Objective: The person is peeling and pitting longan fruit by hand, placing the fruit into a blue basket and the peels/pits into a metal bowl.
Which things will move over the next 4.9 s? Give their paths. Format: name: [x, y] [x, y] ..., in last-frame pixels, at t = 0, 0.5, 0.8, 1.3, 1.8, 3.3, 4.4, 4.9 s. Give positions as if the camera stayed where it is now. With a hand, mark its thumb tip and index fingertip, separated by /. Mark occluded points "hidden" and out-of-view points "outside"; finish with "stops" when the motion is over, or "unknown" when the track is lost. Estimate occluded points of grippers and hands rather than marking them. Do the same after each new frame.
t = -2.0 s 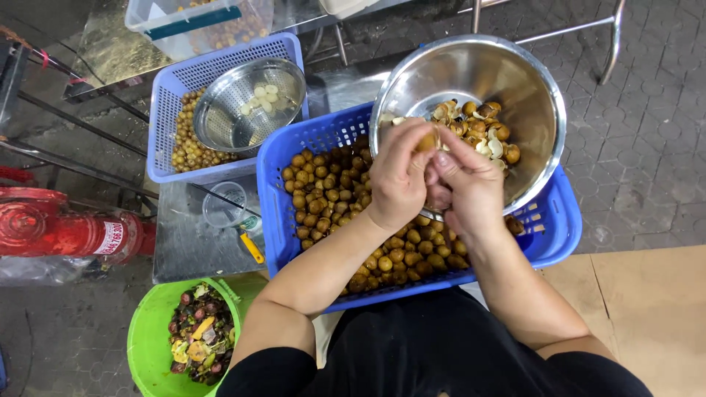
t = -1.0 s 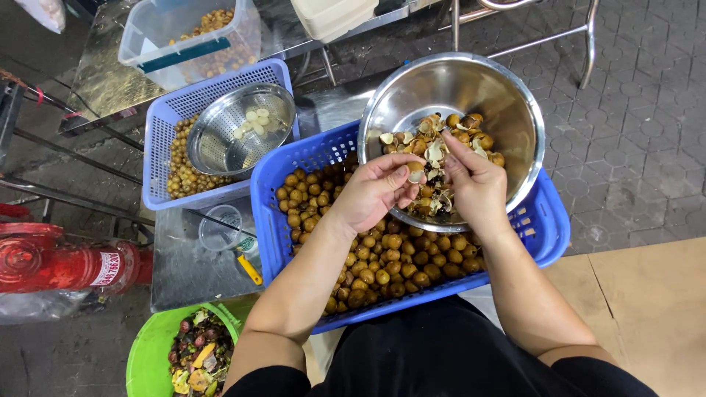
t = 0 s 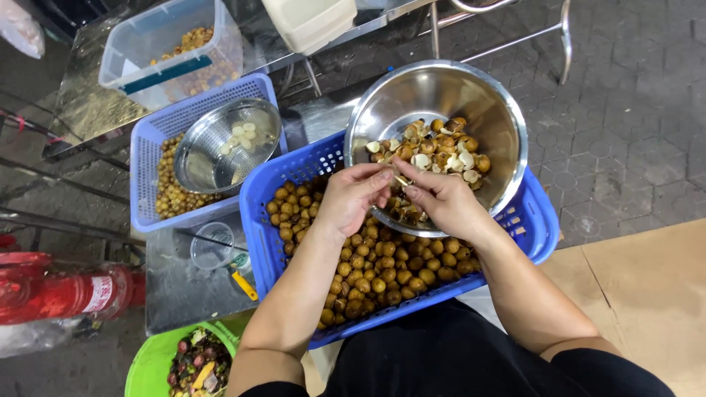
thin metal pitting tool with wooden handle: [404, 183] [405, 186] [406, 190] [416, 168] [419, 167] [413, 153] [453, 159] [468, 161]
longan fruit: [387, 171] [391, 174] [388, 180] [394, 157] [411, 153] [399, 148] [379, 144] hidden
left hand: [381, 174]/[387, 165] [387, 177]/[395, 173] [393, 187]/[396, 178] [388, 166]/[389, 148] [403, 162]/[401, 145] [392, 155]/[394, 137] [379, 146]/[370, 134] unknown
right hand: [409, 188]/[400, 160] [407, 194]/[398, 172] [410, 193]/[400, 174] [423, 175]/[417, 150] [420, 173]/[415, 160] [411, 160]/[405, 133] [428, 145]/[431, 115] [468, 175]/[468, 153]

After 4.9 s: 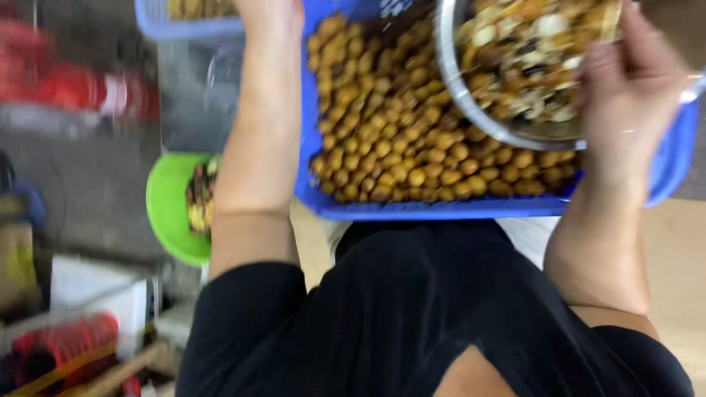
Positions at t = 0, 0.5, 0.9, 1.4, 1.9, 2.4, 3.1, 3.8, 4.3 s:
thin metal pitting tool with wooden handle: [608, 31] [544, 40] [489, 48] [507, 58] [499, 67] [506, 56] [514, 40] [508, 45] [503, 49]
longan fruit: hidden hidden outside [478, 22] [474, 26] [491, 30] [484, 15] [484, 27] [490, 18]
right hand: [596, 57]/[615, 14] [523, 67]/[520, 69] [489, 66]/[488, 13] [500, 72]/[500, 21] [496, 80]/[495, 31] [516, 49]/outside [511, 51]/outside [504, 57]/[503, 15] [504, 64]/[511, 3]

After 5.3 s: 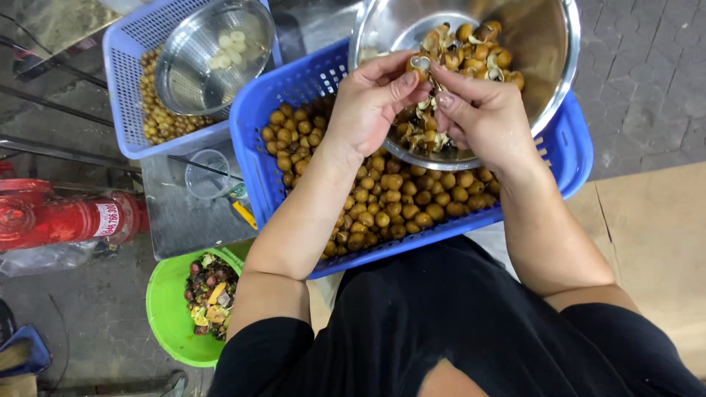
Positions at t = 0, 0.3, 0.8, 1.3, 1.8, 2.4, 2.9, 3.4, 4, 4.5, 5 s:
thin metal pitting tool with wooden handle: [437, 87] [438, 93] [486, 125] [496, 127] [498, 121] [443, 93] [451, 100] [457, 144] [487, 97] [444, 105] [398, 113]
longan fruit: [419, 68] [426, 81] [419, 98] [423, 104] [408, 76] [427, 77] [428, 102] [418, 88] [386, 88] hidden hidden
left hand: [408, 77]/[416, 54] [421, 91]/[421, 66] [419, 104]/[422, 93] [424, 108]/[423, 95] [405, 90]/[408, 73] [423, 89]/[425, 65] [431, 107]/[436, 66] [434, 100]/[417, 57] [373, 93]/[373, 81] [335, 154]/[335, 153] [362, 106]/[353, 73]
right hand: [441, 97]/[430, 69] [444, 102]/[434, 83] [436, 120]/[435, 110] [455, 122]/[439, 103] [435, 99]/[453, 101] [439, 108]/[436, 70] [452, 108]/[445, 83] [451, 98]/[454, 88] [489, 111]/[488, 97] [465, 121]/[467, 121] [405, 124]/[395, 92]

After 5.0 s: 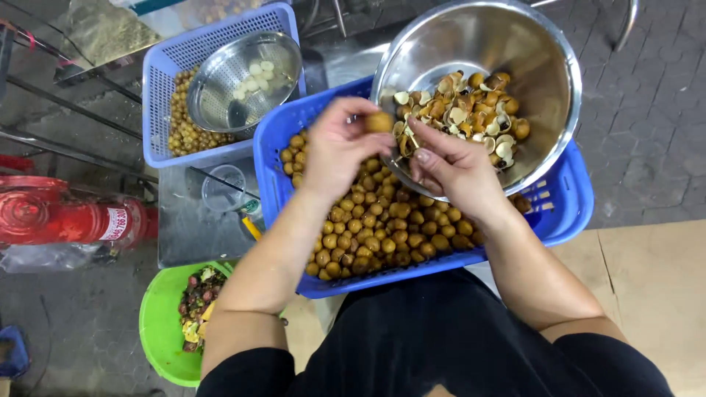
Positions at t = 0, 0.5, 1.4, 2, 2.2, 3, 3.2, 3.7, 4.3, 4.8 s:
thin metal pitting tool with wooden handle: [415, 143] [433, 148] [437, 139] [444, 133] [450, 129] [445, 141] [456, 144] [483, 150] [519, 159] [461, 132]
longan fruit: [378, 122] [415, 127] [420, 120] [424, 117] [432, 127] [435, 129] [432, 142] [433, 144] [419, 104] [450, 117]
left hand: [382, 135]/[376, 105] [423, 139]/[421, 113] [428, 132]/[421, 110] [427, 129]/[421, 107] [432, 137]/[431, 112] [431, 137]/[432, 116] [427, 135]/[431, 131] [431, 146]/[432, 133] [421, 114]/[422, 101] [445, 122]/[446, 102]
right hand: [422, 154]/[414, 124] [436, 154]/[428, 128] [439, 145]/[432, 113] [442, 144]/[438, 113] [449, 137]/[446, 109] [446, 145]/[439, 135] [445, 155]/[447, 146] [446, 161]/[446, 147] [468, 120]/[477, 95] [456, 139]/[454, 107]

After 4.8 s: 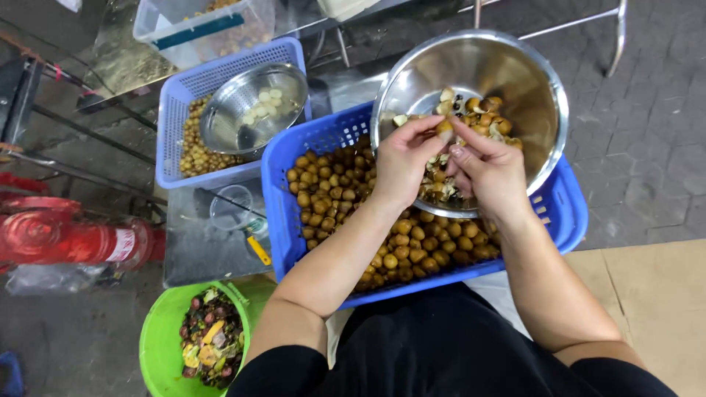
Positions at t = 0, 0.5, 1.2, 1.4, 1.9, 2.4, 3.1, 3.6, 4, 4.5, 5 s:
thin metal pitting tool with wooden handle: [456, 143] [482, 181] [486, 134] [479, 135] [450, 149] [424, 151] [427, 161] [435, 153] [441, 146] [462, 142] [443, 152]
longan fruit: [445, 130] [455, 155] [276, 137] [235, 132] hidden hidden hidden hidden hidden hidden hidden
longan fruit: hidden hidden hidden hidden [378, 168] [391, 137] [407, 145] [425, 142] [422, 132] [420, 139] [425, 140]
left hand: [440, 135]/[440, 117] [454, 154]/[463, 145] [329, 150]/[326, 143] [385, 239]/[396, 220] [378, 180]/[381, 163] [385, 148]/[383, 123] [419, 154]/[415, 130] [427, 152]/[430, 126] [422, 144]/[421, 123] [423, 156]/[429, 133] [421, 143]/[429, 141]
right hand: [451, 149]/[448, 121] [471, 152]/[466, 134] [481, 139]/[485, 111] [476, 142]/[483, 112] [452, 160]/[448, 127] [427, 162]/[424, 127] [429, 170]/[419, 148] [472, 142]/[470, 115] [440, 154]/[434, 126] [463, 144]/[458, 120] [444, 157]/[436, 133]

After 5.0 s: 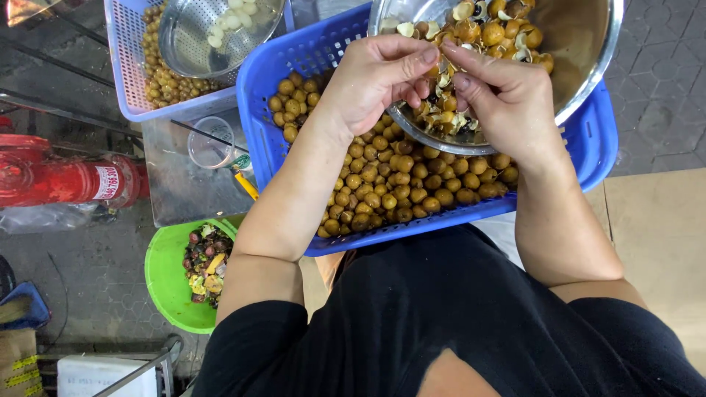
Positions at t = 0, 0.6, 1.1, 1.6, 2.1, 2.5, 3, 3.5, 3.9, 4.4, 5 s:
thin metal pitting tool with wooden handle: [455, 71] [453, 61] [455, 63] [479, 75] [506, 89] [503, 95] [437, 61] [447, 56] [443, 64] [438, 73] [433, 83]
longan fruit: [432, 53] [433, 45] [442, 45] [435, 56] [425, 38] [435, 49] [418, 32] [410, 49] [333, 15] hidden hidden
left hand: [427, 57]/[437, 55] [418, 48]/[430, 25] [433, 58]/[436, 31] [433, 68]/[434, 44] [415, 42]/[419, 28] [424, 49]/[430, 38] [414, 48]/[418, 17] [412, 46]/[407, 8] [324, 14]/[318, 6] [368, 182]/[377, 171] [361, 124]/[361, 104]
right hand: [455, 77]/[448, 43] [458, 70]/[452, 35] [457, 72]/[446, 49] [451, 73]/[449, 65] [454, 58]/[466, 53] [445, 69]/[456, 74] [433, 78]/[434, 26] [446, 62]/[441, 33] [486, 51]/[482, 18] [485, 75]/[495, 10] [436, 97]/[424, 66]

